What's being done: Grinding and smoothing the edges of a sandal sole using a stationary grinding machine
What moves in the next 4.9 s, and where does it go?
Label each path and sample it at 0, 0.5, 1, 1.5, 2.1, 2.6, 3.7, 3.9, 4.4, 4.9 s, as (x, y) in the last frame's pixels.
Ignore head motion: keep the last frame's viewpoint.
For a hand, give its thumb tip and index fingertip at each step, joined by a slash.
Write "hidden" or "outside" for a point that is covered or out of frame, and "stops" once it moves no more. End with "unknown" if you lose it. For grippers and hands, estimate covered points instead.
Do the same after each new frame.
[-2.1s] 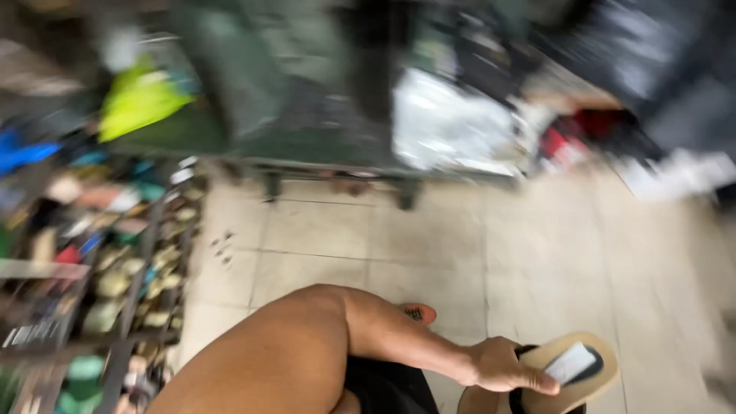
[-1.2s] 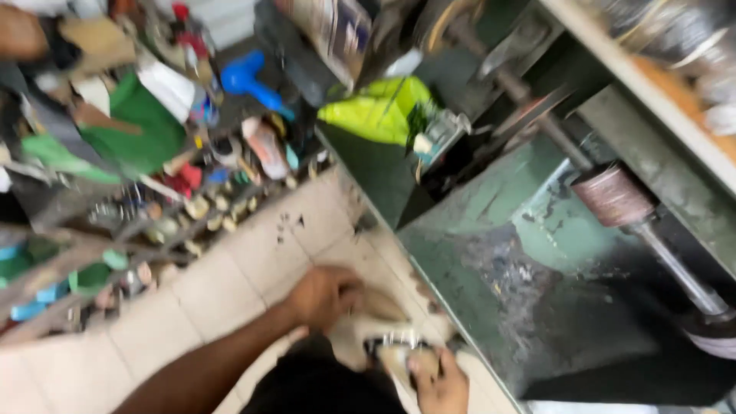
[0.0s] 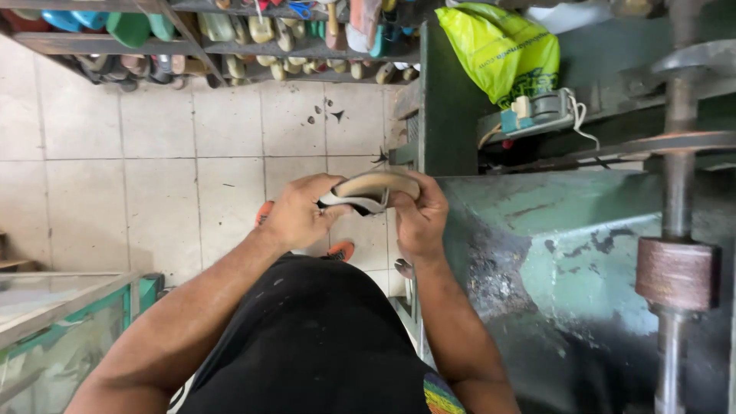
beige thong sandal with black sole: (370, 190) (346, 186) (388, 206) (448, 177) (488, 183) (466, 220) (440, 249) (444, 246) (444, 232) (458, 243)
left hand: (353, 214)/(350, 182) (325, 173)/(322, 173) (366, 153)/(374, 157) (440, 170)/(471, 150) (496, 169)/(540, 164) (489, 184)/(539, 206) (422, 213)/(474, 241) (419, 205)/(478, 237) (443, 191)/(501, 208) (480, 186)/(491, 193)
right hand: (398, 195)/(404, 178) (347, 187)/(360, 173) (404, 237)/(421, 231) (455, 194)/(479, 190) (505, 175)/(527, 183) (495, 224)/(519, 236) (447, 266)/(484, 303) (451, 259)/(492, 298) (451, 252)/(489, 291) (454, 270)/(474, 301)

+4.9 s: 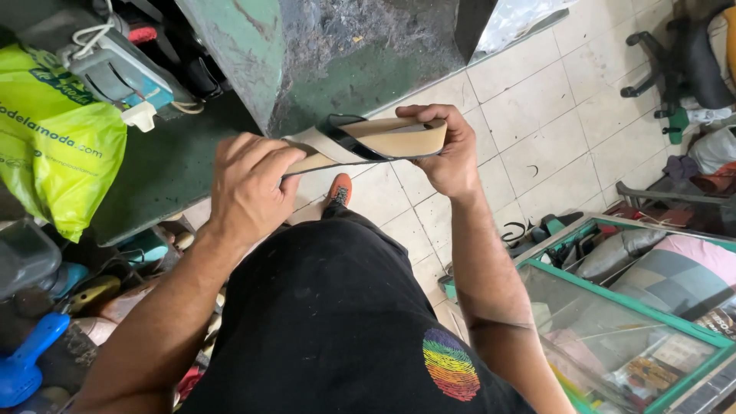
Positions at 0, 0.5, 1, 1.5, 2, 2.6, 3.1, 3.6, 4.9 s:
beige thong sandal with black sole: (359, 141) (359, 139) (364, 155) (368, 171) (331, 144) (330, 85) (324, 92) (324, 92) (360, 81)
white switch handle: (139, 116) (139, 116) (139, 116) (139, 116) (139, 116) (139, 116) (127, 117) (68, 88) (103, 49)
left hand: (299, 166)/(305, 157) (305, 160)/(313, 154) (337, 191)/(329, 168) (367, 201)/(346, 182) (347, 150)/(323, 143) (227, 177)/(220, 169) (139, 129)/(145, 130) (95, 103)/(98, 112) (359, 84)/(329, 85)
right hand: (398, 152)/(423, 118) (391, 145)/(414, 117) (395, 147)/(413, 98) (386, 144)/(391, 108) (349, 200)/(345, 158) (327, 111)/(335, 81) (128, 50)/outside (108, 0)/(133, 28) (387, 132)/(399, 119)

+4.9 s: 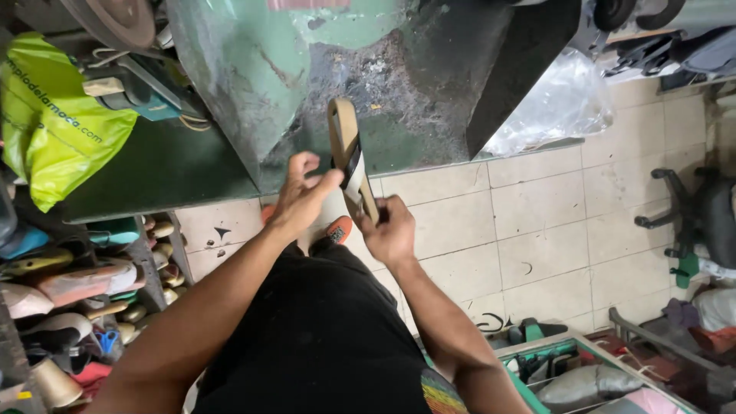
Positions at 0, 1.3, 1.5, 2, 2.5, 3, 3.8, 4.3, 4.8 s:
beige thong sandal with black sole: (351, 161) (493, 130) (490, 122) (509, 94) (520, 84) (519, 83) (522, 69) (519, 64) (510, 64)
left hand: (337, 172)/(315, 160) (501, 76)/(490, 86) (522, 51)/(495, 62) (518, 20)/(509, 43) (524, 4)/(517, 30) (516, 6)/(513, 30) outside/(523, 12) outside/(519, 14) outside/(513, 14)
right hand: (362, 214)/(377, 205) (507, 102)/(495, 69) (503, 95)/(492, 62) (529, 57)/(512, 38) (537, 44)/(520, 22) (534, 40)/(517, 21) (528, 29)/(509, 14) (520, 28)/(501, 17) (510, 29)/(495, 21)

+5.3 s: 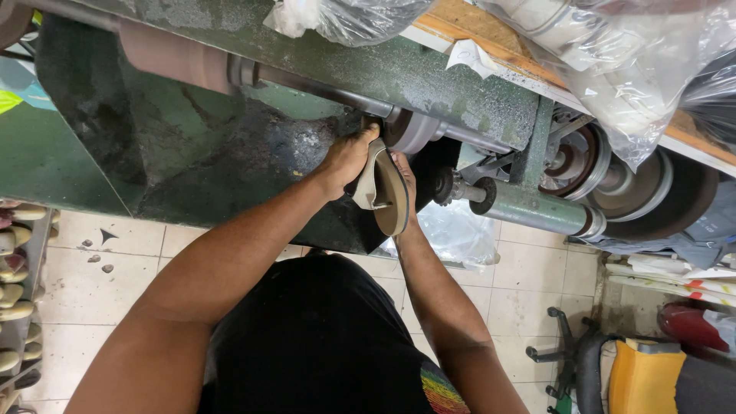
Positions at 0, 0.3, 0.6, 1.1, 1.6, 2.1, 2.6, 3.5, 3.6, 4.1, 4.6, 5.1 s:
beige thong sandal with black sole: (384, 184) (382, 180) (375, 189) (379, 201) (380, 198) (381, 193) (382, 188) (384, 184) (384, 183) (382, 181) (372, 182) (380, 185)
left hand: (390, 123)/(387, 148) (386, 119)/(382, 146) (384, 125)/(371, 146) (384, 136)/(377, 155) (386, 133)/(383, 152) (386, 128)/(384, 150) (386, 120)/(381, 146) (386, 119)/(382, 147) (386, 120)/(381, 148) (384, 118)/(380, 144) (379, 116)/(373, 137) (383, 120)/(382, 147)

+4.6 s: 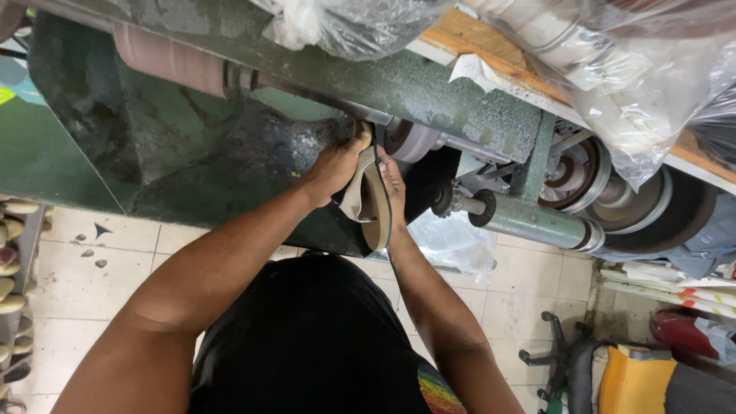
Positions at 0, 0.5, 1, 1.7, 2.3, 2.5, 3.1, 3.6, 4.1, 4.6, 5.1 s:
beige thong sandal with black sole: (370, 191) (378, 194) (378, 191) (378, 183) (365, 183) (370, 189) (377, 191) (377, 185) (376, 181) (375, 177) (377, 182)
left hand: (378, 127)/(373, 146) (382, 131)/(381, 156) (380, 131)/(380, 155) (377, 129)/(377, 145) (363, 133)/(360, 148) (375, 126)/(371, 152) (382, 128)/(383, 158) (377, 131)/(375, 148) (367, 138)/(365, 136) (370, 121)/(363, 143) (378, 121)/(368, 148)
right hand: (382, 163)/(373, 154) (391, 163)/(377, 162) (388, 168)/(379, 154) (391, 160)/(382, 163) (403, 187)/(376, 170) (400, 234)/(384, 182) (407, 230)/(390, 181) (408, 220)/(389, 176) (408, 215)/(386, 170) (404, 203)/(385, 163) (414, 219)/(387, 171)

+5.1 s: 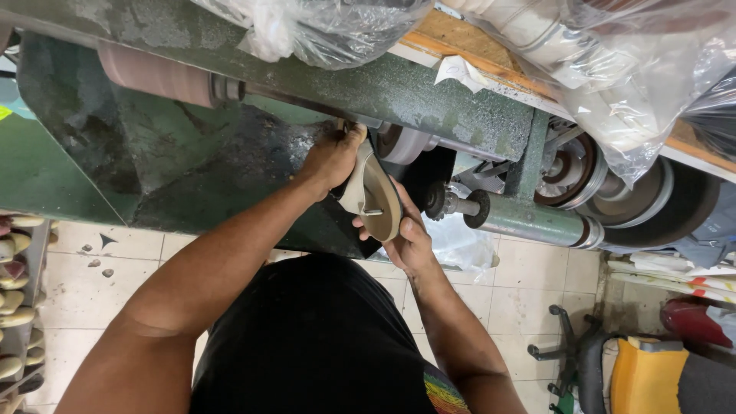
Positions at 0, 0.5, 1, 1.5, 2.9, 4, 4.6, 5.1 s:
beige thong sandal with black sole: (371, 187) (374, 188) (372, 183) (369, 178) (372, 186) (370, 186) (361, 174) (354, 180)
left hand: (369, 126)/(362, 153) (369, 145)/(363, 140) (363, 125)/(357, 148) (360, 120)/(352, 145) (365, 128)/(362, 151) (364, 123)/(358, 150) (357, 122)/(351, 148) (345, 200)/(323, 163)
right hand: (409, 224)/(381, 176) (412, 222)/(382, 176) (408, 215)/(381, 171) (401, 204)/(378, 166) (407, 220)/(381, 175) (399, 215)/(378, 172) (386, 192)/(367, 164) (363, 192)/(365, 182)

